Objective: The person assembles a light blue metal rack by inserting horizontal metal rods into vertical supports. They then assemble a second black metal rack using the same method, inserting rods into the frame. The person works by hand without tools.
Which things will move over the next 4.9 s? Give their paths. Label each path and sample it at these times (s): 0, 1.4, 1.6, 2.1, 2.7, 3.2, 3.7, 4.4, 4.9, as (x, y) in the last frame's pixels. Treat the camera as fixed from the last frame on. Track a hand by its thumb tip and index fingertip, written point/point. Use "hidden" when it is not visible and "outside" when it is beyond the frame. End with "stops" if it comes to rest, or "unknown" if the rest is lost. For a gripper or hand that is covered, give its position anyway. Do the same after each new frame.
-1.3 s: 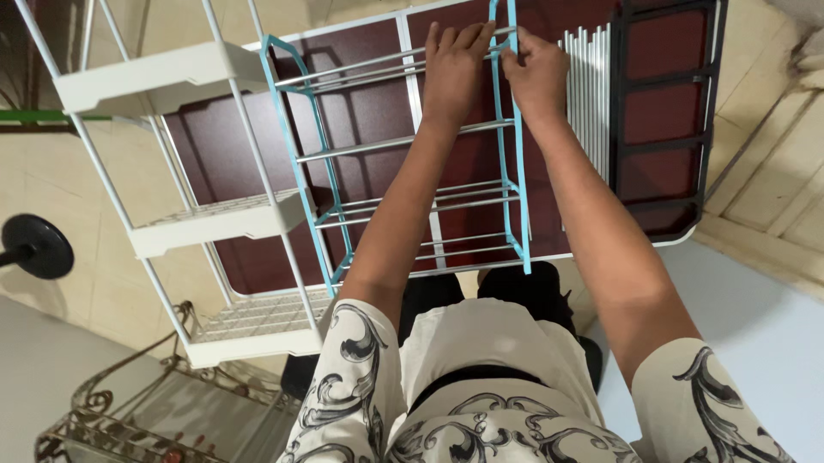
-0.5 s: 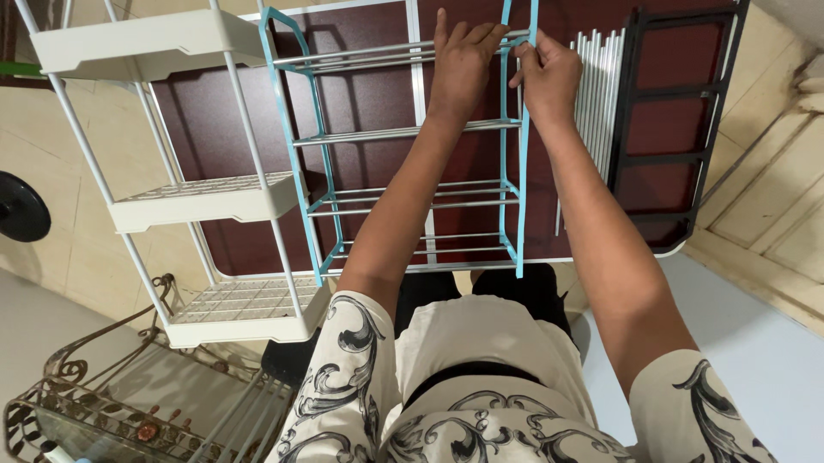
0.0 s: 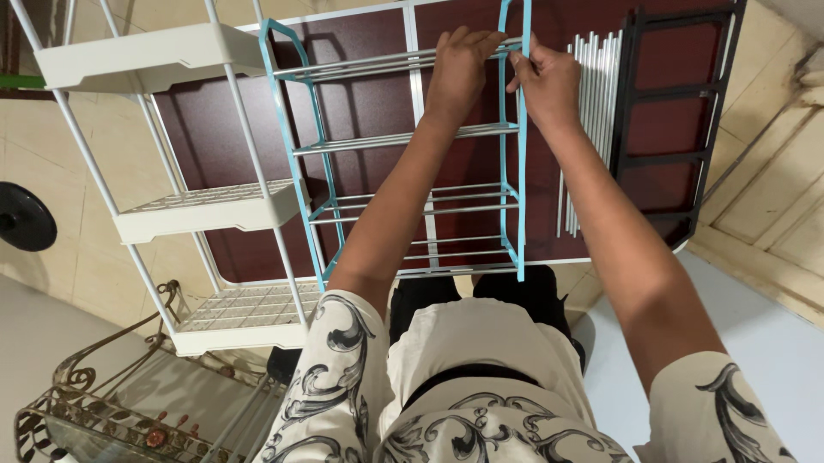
light blue rack with metal rods: (406, 154) (398, 149) (398, 149) (404, 183) (373, 195) (351, 236) (347, 229) (357, 230) (370, 221)
left hand: (479, 53)/(501, 32) (369, 195)/(372, 167) (335, 234)/(330, 213) (304, 267)/(287, 239) (295, 262)/(279, 239) (328, 300)/(312, 274) (288, 304)/(294, 292) (305, 290)/(300, 277) (255, 334)/(231, 319)
right hand: (514, 55)/(515, 33) (524, 173)/(525, 155) (513, 204)/(517, 185) (509, 232)/(516, 213) (461, 283)/(451, 264) (396, 311)/(383, 304) (453, 313)/(436, 304) (401, 294)/(394, 282) (416, 275)/(413, 257)

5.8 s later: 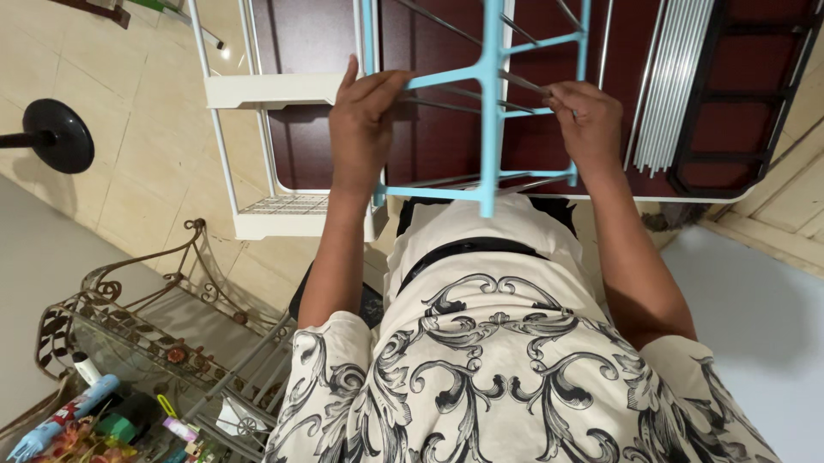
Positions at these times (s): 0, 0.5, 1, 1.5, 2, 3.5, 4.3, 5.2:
light blue rack with metal rods: (479, 71) (494, 68) (501, 67) (513, 57) (502, 67) (468, 72) (471, 66) (473, 66)
left hand: (390, 94)/(412, 75) (383, 106)/(381, 71) (429, 106)/(448, 86) (416, 120)/(439, 102) (422, 118)/(439, 105) (425, 111)/(433, 99) (423, 110)/(425, 93) (525, 116)/(552, 66)
right hand: (548, 97)/(544, 88) (540, 103)/(532, 93) (513, 109)/(511, 102) (639, 103)/(655, 82) (633, 102)/(624, 87) (594, 100)/(595, 61) (542, 102)/(532, 84) (531, 96)/(530, 90)

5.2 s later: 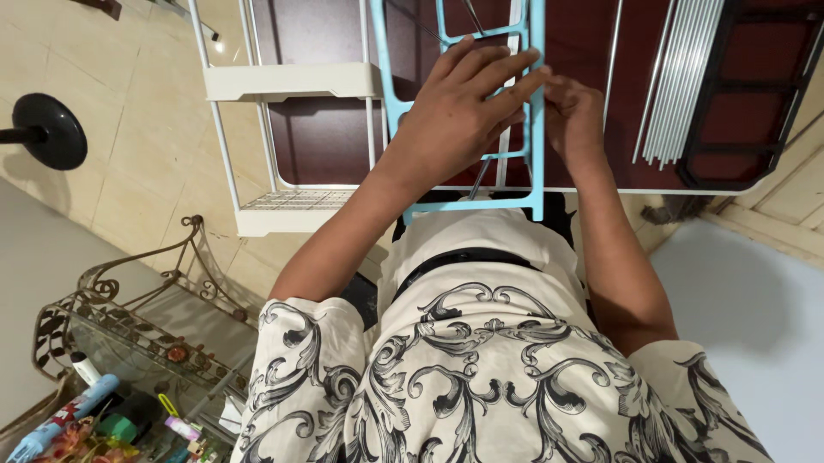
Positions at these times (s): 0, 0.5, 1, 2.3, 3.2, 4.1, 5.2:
light blue rack with metal rods: (470, 64) (485, 47) (504, 42) (511, 21) outside (511, 13) (507, 25)
left hand: (522, 116)/(549, 66) (472, 107)/(462, 82) (414, 91)/(413, 83) (398, 79)/(394, 44) (384, 57)/(380, 41) (389, 83)/(384, 68) (379, 83)/(366, 56)
right hand: (529, 95)/(527, 89) (518, 96)/(512, 86) (486, 85)/(482, 78) (633, 58)/(634, 48) (626, 59)/(622, 57) (600, 82)/(600, 91) (626, 77)/(634, 60)

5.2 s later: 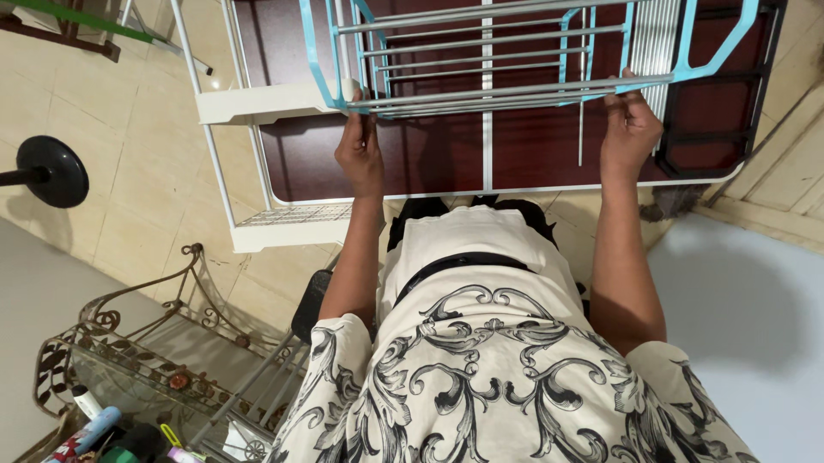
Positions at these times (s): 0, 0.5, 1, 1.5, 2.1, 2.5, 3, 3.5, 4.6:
light blue rack with metal rods: (492, 54) (494, 77) (487, 87) (491, 94) (494, 96) (496, 96) (498, 81) (501, 58) (451, 54)
left hand: (373, 117)/(358, 93) (368, 91)/(350, 63) (379, 87)/(368, 67) (388, 101)/(377, 77) (402, 164)/(401, 156) (399, 164)/(403, 153) (392, 156)/(386, 117) (429, 156)/(413, 109) (390, 119)/(379, 87)
right hand: (611, 93)/(617, 77) (653, 66)/(668, 39) (608, 61)/(611, 46) (597, 77)/(603, 62) (524, 150)/(521, 134) (510, 156)/(505, 153) (576, 120)/(571, 111) (550, 102)/(544, 100) (492, 91)/(487, 89)

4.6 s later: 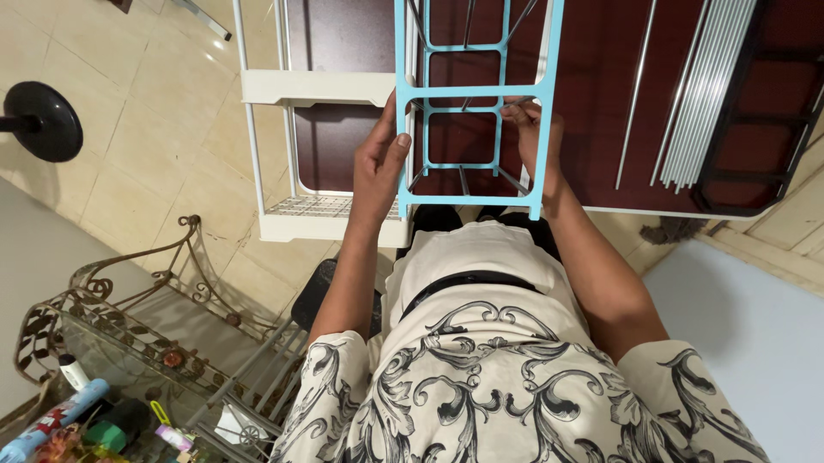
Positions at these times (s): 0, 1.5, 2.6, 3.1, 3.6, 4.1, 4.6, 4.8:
light blue rack with metal rods: (474, 67) (289, 69) stops
black rack side frame: (772, 87) (772, 87) (772, 87) (683, 13) (679, 16) outside (816, 30) (729, 15)
left hand: (408, 133)/(397, 96) (468, 126)/(465, 68) (559, 109)/(567, 85) (575, 110)/(597, 92) (575, 119)/(582, 111) (605, 86)/(626, 72) (643, 64)/(680, 29) (628, 58)/(650, 20)
right hand: (509, 105)/(504, 103) (592, 103)/(596, 83) (669, 110)/(677, 95) (676, 111)/(689, 105) (663, 106)/(677, 106) (729, 70)/(737, 46) (754, 70)/(755, 43) (691, 67)/(689, 49)

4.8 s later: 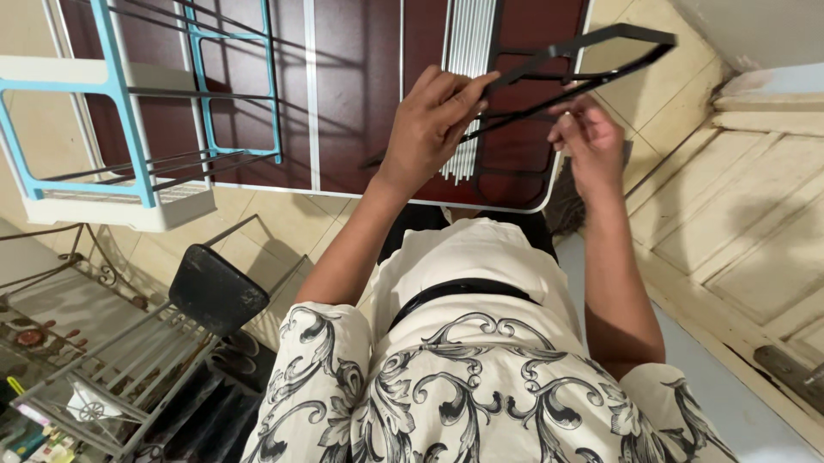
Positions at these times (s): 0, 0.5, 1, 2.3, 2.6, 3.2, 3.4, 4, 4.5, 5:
black rack side frame: (528, 90) (406, 102) (367, 117) (364, 106) (354, 84) (337, 59) (334, 63) (328, 68) (328, 80) (332, 76)
silver metal rod: (402, 71) (402, 71) (402, 71) (402, 71) (406, 14) outside outside outside outside outside
left hand: (484, 106)/(497, 75) (408, 97)/(404, 74) (365, 72)/(356, 57) (378, 105)/(355, 67) (364, 56)/(349, 15) (348, 29)/outside (346, 32)/outside (341, 48)/(330, 1) (344, 60)/(337, 20) (352, 59)/(342, 15)
right hand: (564, 115)/(564, 97) (495, 143)/(493, 129) (499, 152)/(498, 139) (449, 100)/(467, 96) (449, 66)/(465, 65) (416, 42)/(419, 33) (412, 41)/(412, 28) (414, 27)/(410, 17) (409, 28)/(409, 23) (426, 27)/(414, 20)

